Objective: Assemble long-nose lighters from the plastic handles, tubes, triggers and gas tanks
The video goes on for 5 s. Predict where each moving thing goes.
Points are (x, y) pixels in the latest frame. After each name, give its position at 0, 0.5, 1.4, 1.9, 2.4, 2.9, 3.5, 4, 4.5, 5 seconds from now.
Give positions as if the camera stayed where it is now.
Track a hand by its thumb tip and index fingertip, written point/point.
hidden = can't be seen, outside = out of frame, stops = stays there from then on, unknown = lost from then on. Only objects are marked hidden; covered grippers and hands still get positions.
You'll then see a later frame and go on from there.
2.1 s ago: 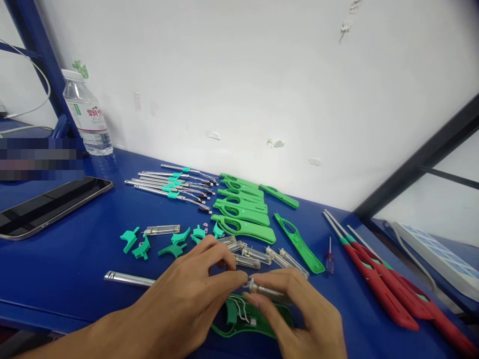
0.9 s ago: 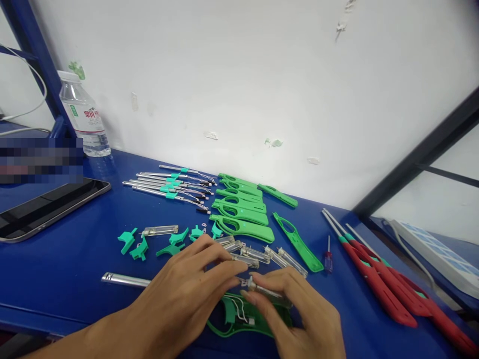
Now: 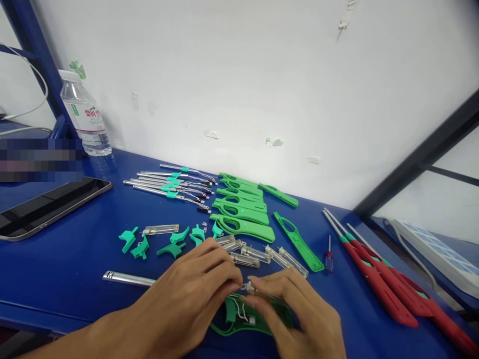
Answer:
left hand: (239, 275)/(242, 294) (240, 279)/(242, 298) (233, 272)/(237, 286) (231, 274)/(239, 290) (232, 275)/(238, 293) (231, 277)/(237, 297) (230, 277)/(237, 297) (232, 272)/(238, 285) (232, 274)/(237, 292) (232, 276)/(240, 293)
right hand: (248, 292)/(250, 294) (247, 293)/(249, 297) (255, 285)/(250, 276) (253, 290)/(249, 287) (250, 292)/(246, 289) (250, 292)/(247, 289) (250, 293)/(246, 290) (256, 287)/(251, 288) (253, 291)/(248, 291) (254, 291)/(249, 290)

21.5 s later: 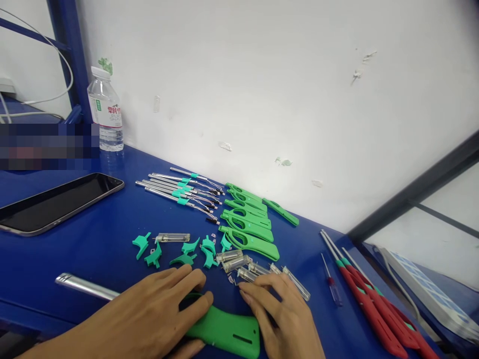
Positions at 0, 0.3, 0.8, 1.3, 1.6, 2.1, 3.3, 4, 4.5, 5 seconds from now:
green handle cover half: (220, 328) (220, 328) (220, 327) (221, 326) (220, 326) (218, 315) stops
tiny screw: hidden (237, 288) (238, 292) (241, 297) (246, 289) hidden (250, 311) (249, 311) stops
left hand: (212, 333)/(215, 300) (215, 333)/(215, 300) (220, 336)/(217, 302) (222, 335)/(219, 302) (223, 335)/(218, 302) (223, 319)/(217, 300) (219, 312)/(216, 302) (223, 316)/(216, 302) (224, 323)/(217, 301) (220, 323)/(217, 299)
right hand: (249, 293)/(236, 285) (248, 292)/(237, 289) (249, 293)/(241, 298) (250, 294)/(243, 301) (258, 291)/(250, 296) (259, 292)/(250, 279) (259, 305)/(252, 317) (253, 313)/(249, 321) unknown

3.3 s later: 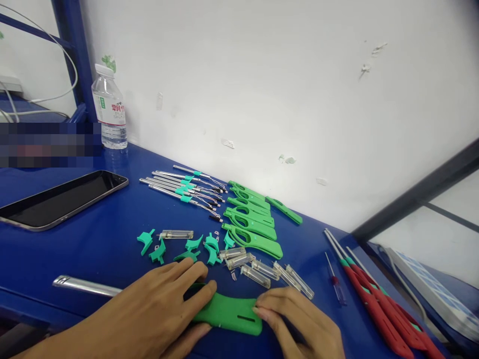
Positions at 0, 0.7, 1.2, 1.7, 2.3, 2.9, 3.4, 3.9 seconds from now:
left hand: (223, 308)/(220, 298) (228, 312)/(220, 299) (229, 318)/(221, 298) stops
right hand: (263, 302)/(256, 314) (256, 310)/(253, 318) unknown

